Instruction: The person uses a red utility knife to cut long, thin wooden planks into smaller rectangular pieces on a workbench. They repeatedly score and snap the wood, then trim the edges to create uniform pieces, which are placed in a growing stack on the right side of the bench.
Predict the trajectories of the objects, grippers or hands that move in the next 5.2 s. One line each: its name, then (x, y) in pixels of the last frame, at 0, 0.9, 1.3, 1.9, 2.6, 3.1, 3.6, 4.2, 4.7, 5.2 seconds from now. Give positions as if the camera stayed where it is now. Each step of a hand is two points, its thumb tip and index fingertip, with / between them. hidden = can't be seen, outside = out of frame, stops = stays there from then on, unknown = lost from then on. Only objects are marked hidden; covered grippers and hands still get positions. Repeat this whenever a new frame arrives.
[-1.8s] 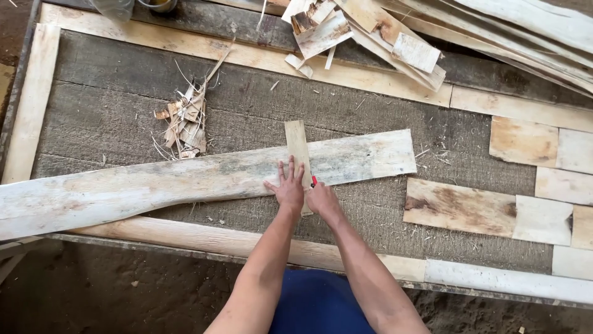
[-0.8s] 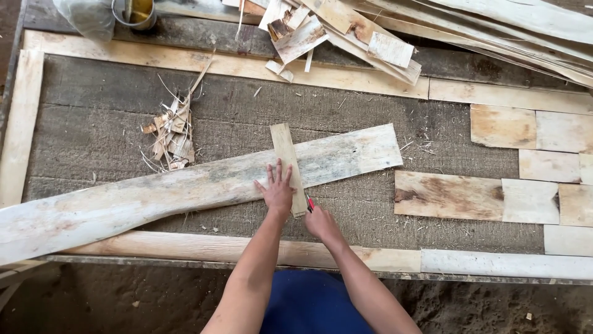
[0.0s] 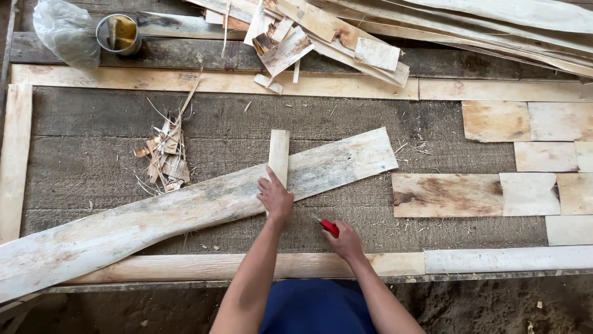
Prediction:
red utility knife: (328, 226) (315, 237) (316, 237) (322, 240) stops
short wooden straightedge strip: (278, 170) (254, 162) (249, 165) (244, 165) (234, 147) stops
long thin wooden plank: (190, 208) (190, 208) (190, 208) (193, 211) (205, 214) (183, 239) (157, 253) (211, 230) (222, 218) (196, 226)
left hand: (287, 195)/(268, 168) (272, 172)/(275, 162) (273, 168)/(276, 165) (275, 163)/(277, 158) (285, 156)/(274, 176) (287, 155)/(278, 177) (295, 190)/(287, 190) (292, 219)/(291, 192) (249, 186)/(246, 172) (248, 184)/(250, 175)
right hand: (323, 233)/(329, 229) (314, 238)/(318, 230) (320, 225)/(325, 221) (327, 180)/(321, 185) (351, 185)/(342, 183) (342, 187)/(320, 184) (330, 160)/(331, 160) (325, 177)/(329, 166) (332, 181)/(339, 173) (329, 193)/(333, 193)

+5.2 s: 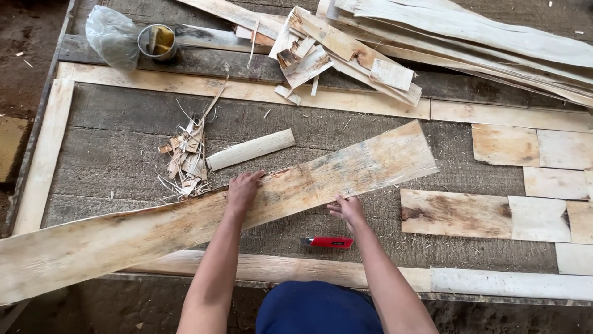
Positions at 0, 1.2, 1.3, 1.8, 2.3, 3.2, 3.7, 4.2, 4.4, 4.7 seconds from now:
red utility knife: (329, 242) (323, 192) (322, 191) (352, 195) (353, 191) (346, 195) (340, 195) (336, 190) (357, 193) (356, 194)
left hand: (259, 184)/(263, 176) (257, 189)/(255, 179) (257, 190)/(256, 174) (298, 207)/(296, 179) (298, 209)/(296, 180) (296, 185)/(307, 161) (300, 197)/(305, 165) (297, 182)/(306, 164) stops
right hand: (337, 197)/(341, 199) (320, 203)/(324, 207) (320, 202)/(324, 206) (341, 197)/(344, 197) (338, 196)/(342, 201) (336, 204)/(342, 200) (332, 203)/(334, 202) (324, 200)/(329, 203) (342, 198)/(347, 199) (343, 194)/(348, 197)

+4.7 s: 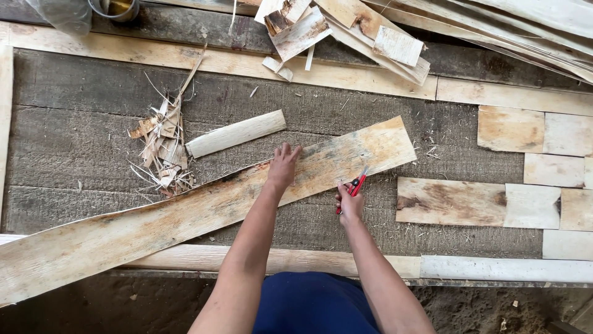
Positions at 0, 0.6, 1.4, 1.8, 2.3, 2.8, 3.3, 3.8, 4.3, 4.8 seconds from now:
red utility knife: (354, 187) (355, 185) (309, 184) (306, 184) (306, 187) (309, 191) (310, 198) (313, 204) (314, 205) (316, 207)
right hand: (339, 186)/(344, 188) (337, 186)/(348, 187) (300, 194)/(308, 199) (300, 193)/(307, 198) (298, 198)/(305, 203) (301, 202)/(308, 206) (304, 210)/(311, 215) (307, 216)/(313, 221) (309, 218)/(315, 221) (311, 222)/(314, 223)

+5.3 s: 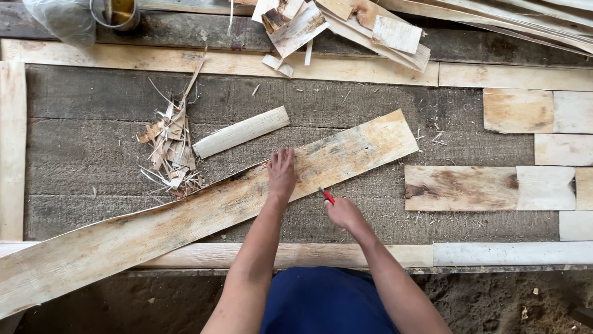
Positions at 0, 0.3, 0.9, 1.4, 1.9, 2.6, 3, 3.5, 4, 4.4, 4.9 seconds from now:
red utility knife: (328, 197) (322, 167) (307, 158) (306, 158) (316, 182) (352, 224) (345, 204) (341, 201) (365, 204) (369, 235) (403, 238)
long thin wooden plank: (195, 216) (195, 217) (197, 219) (197, 219) (197, 217) (195, 216) (197, 215) (197, 213) (149, 229) (165, 213) (165, 213)
rectangular stained veneer piece: hidden hidden hidden hidden hidden hidden hidden hidden (399, 139) (354, 176) (368, 186)
left hand: (294, 178)/(291, 152) (295, 179)/(291, 155) (297, 182)/(291, 154) (296, 182)/(291, 156) (297, 180)/(292, 153) (317, 200)/(310, 154) (319, 203)/(313, 159) (298, 194)/(308, 163) (297, 198)/(295, 170) (317, 196)/(320, 190) (337, 210)/(335, 200)
right hand: (327, 208)/(331, 217) (317, 181)/(325, 186) (304, 167)/(312, 172) (299, 170)/(307, 174) (310, 196)/(318, 200) (342, 223)/(344, 224) (339, 185)/(341, 190) (341, 181)/(340, 182) (358, 187)/(362, 185) (349, 229)/(355, 227) (380, 232)/(389, 233)

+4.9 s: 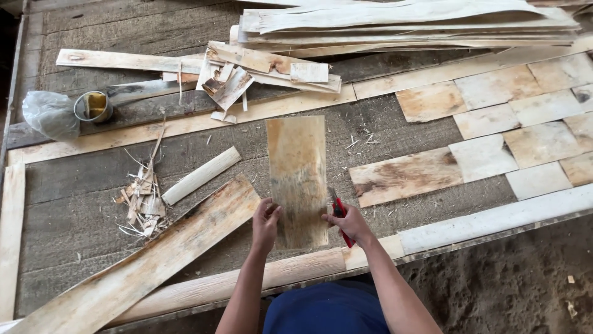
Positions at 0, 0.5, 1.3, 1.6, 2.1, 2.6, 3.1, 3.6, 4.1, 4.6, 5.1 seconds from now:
red utility knife: (342, 218) (385, 192) (395, 167) (408, 168) (422, 169) (411, 179) (409, 182) (407, 185) (418, 177) (428, 175) (422, 175)
rectangular stained veneer piece: (298, 181) (307, 168) (352, 169) (366, 165) (370, 166) (376, 175) (373, 180) (369, 185) (358, 171) (359, 176) (356, 183)
left hand: (280, 209)/(276, 201) (295, 197)/(291, 190) (333, 195)/(330, 187) (352, 190)/(348, 181) (357, 193)/(354, 184) (346, 161)/(340, 156) (335, 162)/(337, 161) (324, 165)/(328, 164) (347, 178)/(340, 171) (364, 194)/(385, 184) (354, 194)/(364, 188)
right hand: (319, 217)/(330, 218) (367, 192)/(370, 193) (386, 175)/(385, 177) (403, 168)/(404, 168) (406, 167)/(404, 163) (396, 184)/(395, 181) (394, 188)/(391, 183) (394, 191)/(392, 186) (403, 174)/(402, 175) (432, 155)/(410, 167) (415, 163)/(406, 167)

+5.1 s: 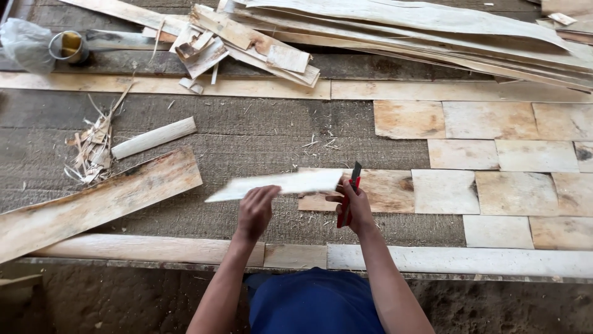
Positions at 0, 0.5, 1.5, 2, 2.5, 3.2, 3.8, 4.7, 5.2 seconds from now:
red utility knife: (348, 195) (323, 201) (325, 202) (313, 210) (309, 216) (315, 218) (324, 218) (326, 220) (316, 223)
rectangular stained veneer piece: (276, 185) (271, 175) (274, 181) (262, 180) (251, 179) (247, 178) (252, 178) (230, 170) (231, 169)
left hand: (271, 196)/(281, 191) (253, 176)/(246, 166) (260, 189)/(239, 168) (243, 185)/(230, 171) (245, 214)/(233, 200) (258, 224)/(235, 209) (258, 224)/(233, 209) (242, 222)/(226, 208) (239, 218)/(228, 207)
right hand: (343, 181)/(337, 181) (304, 205)/(307, 196) (306, 207)/(310, 199) (295, 213)/(297, 207) (292, 217)/(295, 214) (299, 217)/(302, 218) (308, 215)/(311, 216) (310, 216)/(313, 216) (299, 221)/(304, 220)

